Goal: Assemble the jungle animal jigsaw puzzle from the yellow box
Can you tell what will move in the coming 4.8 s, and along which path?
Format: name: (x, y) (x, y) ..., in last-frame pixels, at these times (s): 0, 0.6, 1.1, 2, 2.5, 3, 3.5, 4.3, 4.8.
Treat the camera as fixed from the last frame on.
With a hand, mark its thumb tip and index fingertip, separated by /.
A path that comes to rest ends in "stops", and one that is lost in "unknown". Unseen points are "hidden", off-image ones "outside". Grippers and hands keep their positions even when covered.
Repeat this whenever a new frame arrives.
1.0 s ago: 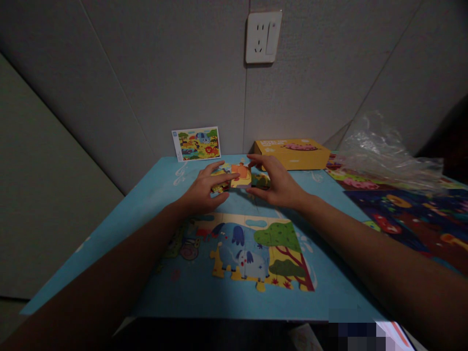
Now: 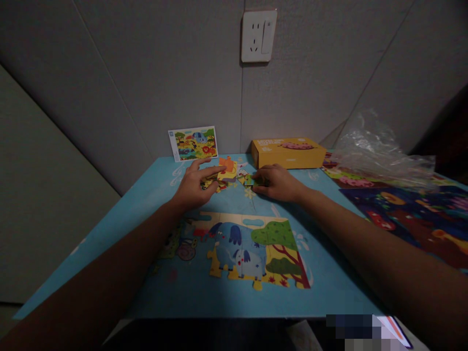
orange lion body puzzle piece: (227, 168) (217, 175) hidden hidden hidden hidden hidden hidden hidden
light green and yellow puzzle piece: (250, 179) (250, 177) (230, 173) hidden hidden hidden hidden hidden hidden
green treetop puzzle piece: hidden hidden hidden (243, 181) (225, 177) (221, 175) (223, 174) (215, 176) (213, 176)
left hand: (216, 182)/(223, 169) (215, 180)/(216, 172) (223, 182)/(227, 169) (232, 197)/(239, 175) (217, 175)/(222, 167) (210, 172)/(220, 165) (211, 174)/(220, 164) (212, 177)/(210, 171) (215, 178)/(215, 170)
right hand: (253, 189)/(253, 180) (252, 189)/(251, 167) (251, 188)/(254, 162) (242, 194)/(242, 161) (254, 184)/(253, 167) (263, 187)/(256, 172) (254, 183)/(253, 167) (249, 190)/(247, 176) (251, 191)/(247, 175)

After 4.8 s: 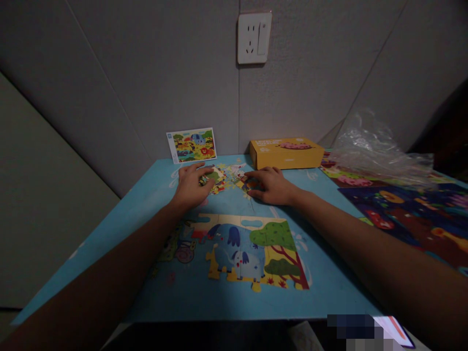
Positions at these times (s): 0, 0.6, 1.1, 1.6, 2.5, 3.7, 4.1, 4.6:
assembled elephant and tree puzzle section: (244, 249) (244, 249) (244, 249) (244, 249) (240, 225) (241, 223) (245, 222) (245, 222)
lion face puzzle piece: hidden (257, 181) (241, 183) (250, 185) (271, 236) (274, 264) stops
left hand: (213, 179)/(213, 171) (218, 182)/(221, 172) (228, 201)/(238, 180) (240, 225)/(248, 181) (236, 249)/(258, 215) (239, 248)/(257, 215) (244, 248)/(262, 249) (245, 249)/(261, 249)
right hand: (250, 191)/(246, 175) (258, 191)/(257, 169) (243, 194)/(236, 166) (251, 184)/(260, 186) (276, 227)/(286, 230) (275, 262)/(291, 246) (274, 259)/(292, 242) (274, 257)/(291, 243)

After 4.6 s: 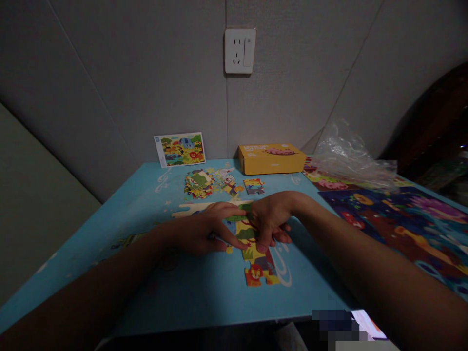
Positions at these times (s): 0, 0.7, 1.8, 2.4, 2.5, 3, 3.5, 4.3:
lion face puzzle piece: (260, 266) (260, 267) (259, 264) (260, 264) (259, 264) (269, 266) stops
blue-gray and orange puzzle piece: (253, 186) (253, 186) (253, 186) (253, 186) (253, 186) (251, 186) (249, 182) (250, 177)
left hand: (229, 253)/(245, 253) (228, 252)/(245, 252) (204, 252)/(228, 223) (205, 252)/(227, 223) (205, 251)/(227, 223) (212, 254)/(233, 227) (223, 241)/(238, 215) (214, 192)/(219, 179)
right hand: (256, 261)/(273, 246) (255, 261)/(273, 247) (256, 243)/(275, 232) (258, 242)/(275, 233) (259, 241)/(274, 233) (251, 188)/(264, 194) (247, 185)/(258, 177) (250, 172)/(258, 172)

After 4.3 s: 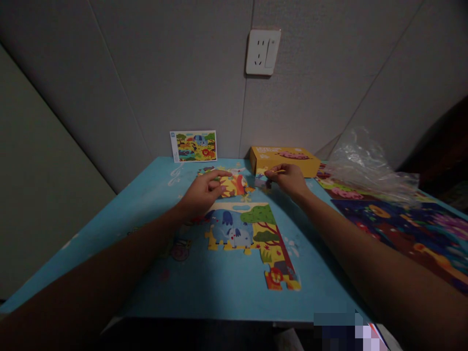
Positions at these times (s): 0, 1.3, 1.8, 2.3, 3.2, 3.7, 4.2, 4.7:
yellow puzzle piece with red grass: (232, 185) (241, 194) (242, 197) (270, 186) (272, 186) stops
yellow puzzle piece with brown trunk: (246, 190) (246, 190) (246, 190) (246, 190) (244, 184) (231, 199) (233, 196) (248, 183)
left hand: (227, 190)/(231, 178) (232, 203)/(237, 176) (231, 208)/(239, 181) (229, 193)/(232, 182) (230, 203)/(239, 179) (229, 195)/(236, 196) (229, 189)/(231, 178) (208, 174)/(211, 170)
right hand: (262, 173)/(270, 174) (243, 191)/(254, 199) (243, 189)/(258, 197) (272, 180)/(283, 182) (250, 184)/(254, 184) (223, 211)/(236, 221) (232, 195)/(241, 202) (253, 185)/(258, 190)

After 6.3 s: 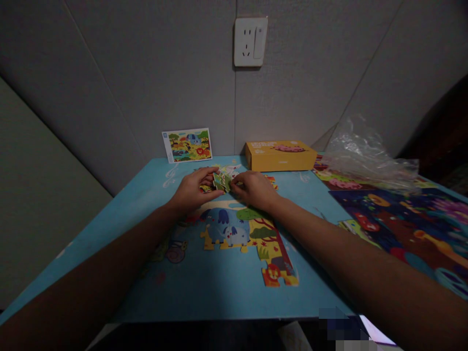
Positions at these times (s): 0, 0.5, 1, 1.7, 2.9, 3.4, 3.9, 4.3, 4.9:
assembled elephant and tree puzzle section: (238, 224) (238, 224) (238, 224) (238, 224) (238, 224) (238, 224) (238, 227) (230, 212) (226, 206)
orange lion body puzzle piece: hidden (206, 173) (206, 173) (206, 176) (229, 175) (232, 183) (254, 189) (257, 221) (266, 270)
light green and yellow puzzle piece: hidden (211, 170) (225, 178) (243, 181) hidden hidden (241, 179) stops
green treetop puzzle piece: (223, 181) (245, 169) hidden hidden hidden hidden hidden hidden hidden
lion face puzzle piece: (276, 265) (276, 265) (276, 265) (276, 265) (276, 265) (276, 265) (275, 265) (260, 244) (253, 235)
left hand: (223, 194)/(220, 171) (216, 180)/(205, 157) (224, 189)/(210, 156) (212, 184)/(203, 176) (221, 189)/(221, 167) (226, 197)/(221, 184) (234, 256)/(245, 193) (223, 228)/(239, 204) (233, 246)/(248, 238)
right hand: (234, 188)/(232, 187) (250, 172)/(247, 170) (231, 179)/(229, 182) (252, 180)/(254, 175) (232, 185)/(237, 195) (234, 185)/(245, 190) (261, 187)/(272, 194) (263, 217)/(273, 217) (269, 265)/(292, 261)

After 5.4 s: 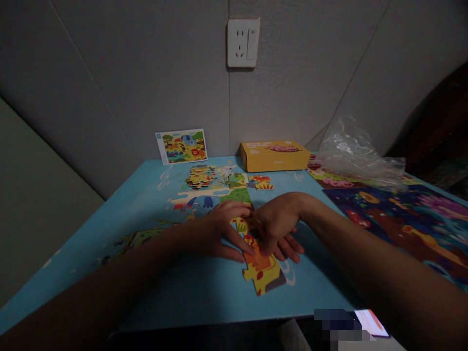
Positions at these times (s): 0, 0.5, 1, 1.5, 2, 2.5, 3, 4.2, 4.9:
orange lion body puzzle piece: (263, 270) (261, 270) (260, 270) (260, 269) (267, 278) (267, 277) (269, 278) (262, 276) (262, 276)
lion face puzzle piece: (249, 235) (249, 235) (249, 235) (250, 235) (256, 241) stops
left hand: (242, 261)/(251, 256) (244, 259)/(252, 259) (240, 238)/(248, 238) (211, 217)/(220, 199) (216, 224)/(228, 206) (219, 224)/(229, 208) (222, 217)/(230, 203) (179, 171)/(180, 170) (186, 175)/(180, 171)
right hand: (265, 266)/(286, 261) (264, 265)/(288, 265) (258, 241)/(273, 248) (244, 214)/(246, 222) (240, 198)/(237, 196) (237, 198)/(240, 192) (237, 198)/(241, 193) (240, 191)/(238, 192) (240, 191)/(238, 192)

